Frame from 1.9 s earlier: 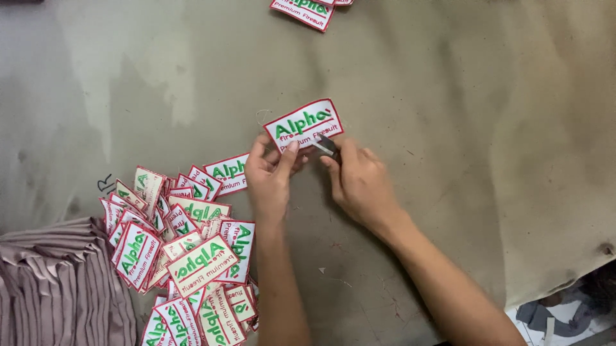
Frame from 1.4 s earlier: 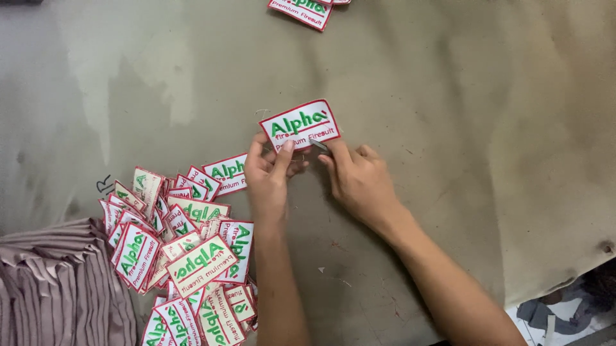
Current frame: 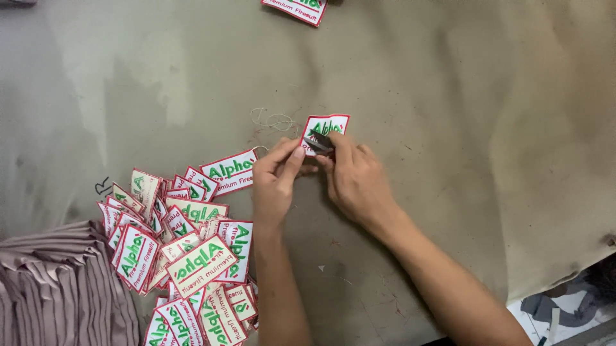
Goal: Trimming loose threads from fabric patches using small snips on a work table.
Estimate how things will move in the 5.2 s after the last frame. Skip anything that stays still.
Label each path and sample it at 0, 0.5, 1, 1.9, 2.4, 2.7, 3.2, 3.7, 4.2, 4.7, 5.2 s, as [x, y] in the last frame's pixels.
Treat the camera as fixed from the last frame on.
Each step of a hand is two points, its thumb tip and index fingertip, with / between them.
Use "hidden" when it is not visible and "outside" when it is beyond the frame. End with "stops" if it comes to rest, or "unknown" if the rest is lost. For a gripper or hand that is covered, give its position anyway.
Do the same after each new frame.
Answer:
white Alpha patch with red border: [324, 133] [318, 129] [319, 131] [315, 119] [307, 127] [307, 123] [306, 128] [294, 137] [278, 147] [276, 142] [280, 145]
small black thread snips: [321, 143] [318, 145] [313, 151] [322, 142] [315, 148] [313, 149] [332, 141] [354, 144] [345, 142] [326, 144] [326, 144]
left hand: [302, 148]/[312, 138] [295, 145]/[301, 139] [298, 149]/[302, 145] [298, 147]/[295, 133] [300, 146]/[301, 135] [300, 143]/[301, 135] [292, 146]/[292, 136] [289, 152]/[291, 136] [307, 152]/[273, 146] [293, 152]/[275, 143] [294, 160]/[274, 145]
right hand: [320, 152]/[326, 138] [320, 154]/[324, 142] [318, 156]/[318, 153] [318, 153]/[327, 143] [317, 159]/[320, 154] [315, 157]/[320, 152] [331, 146]/[333, 143] [329, 141]/[327, 148] [340, 147]/[346, 126] [326, 149]/[334, 142] [328, 148]/[333, 143]

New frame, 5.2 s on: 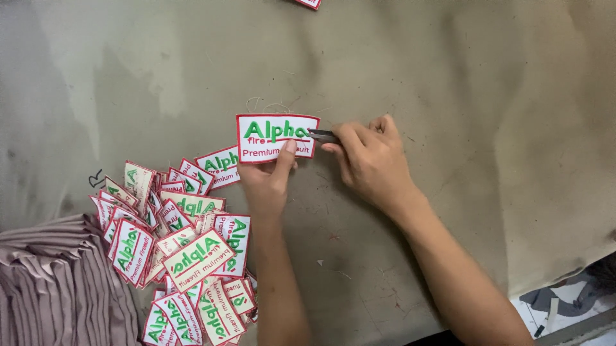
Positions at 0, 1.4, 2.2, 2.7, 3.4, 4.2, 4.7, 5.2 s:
white Alpha patch with red border: [277, 137] [282, 127] [281, 130] [280, 119] [290, 115] [290, 116] [280, 115] [283, 118]
small black thread snips: [324, 136] [336, 131] [323, 139] [332, 133] [322, 137] [325, 141] [335, 134] [330, 134]
left hand: [291, 152]/[271, 137] [295, 146]/[279, 130] [305, 147]/[281, 126] [292, 138]/[276, 120] [296, 140]/[298, 120] [300, 140]/[304, 135] [292, 138]/[292, 128] [295, 143]/[294, 132]

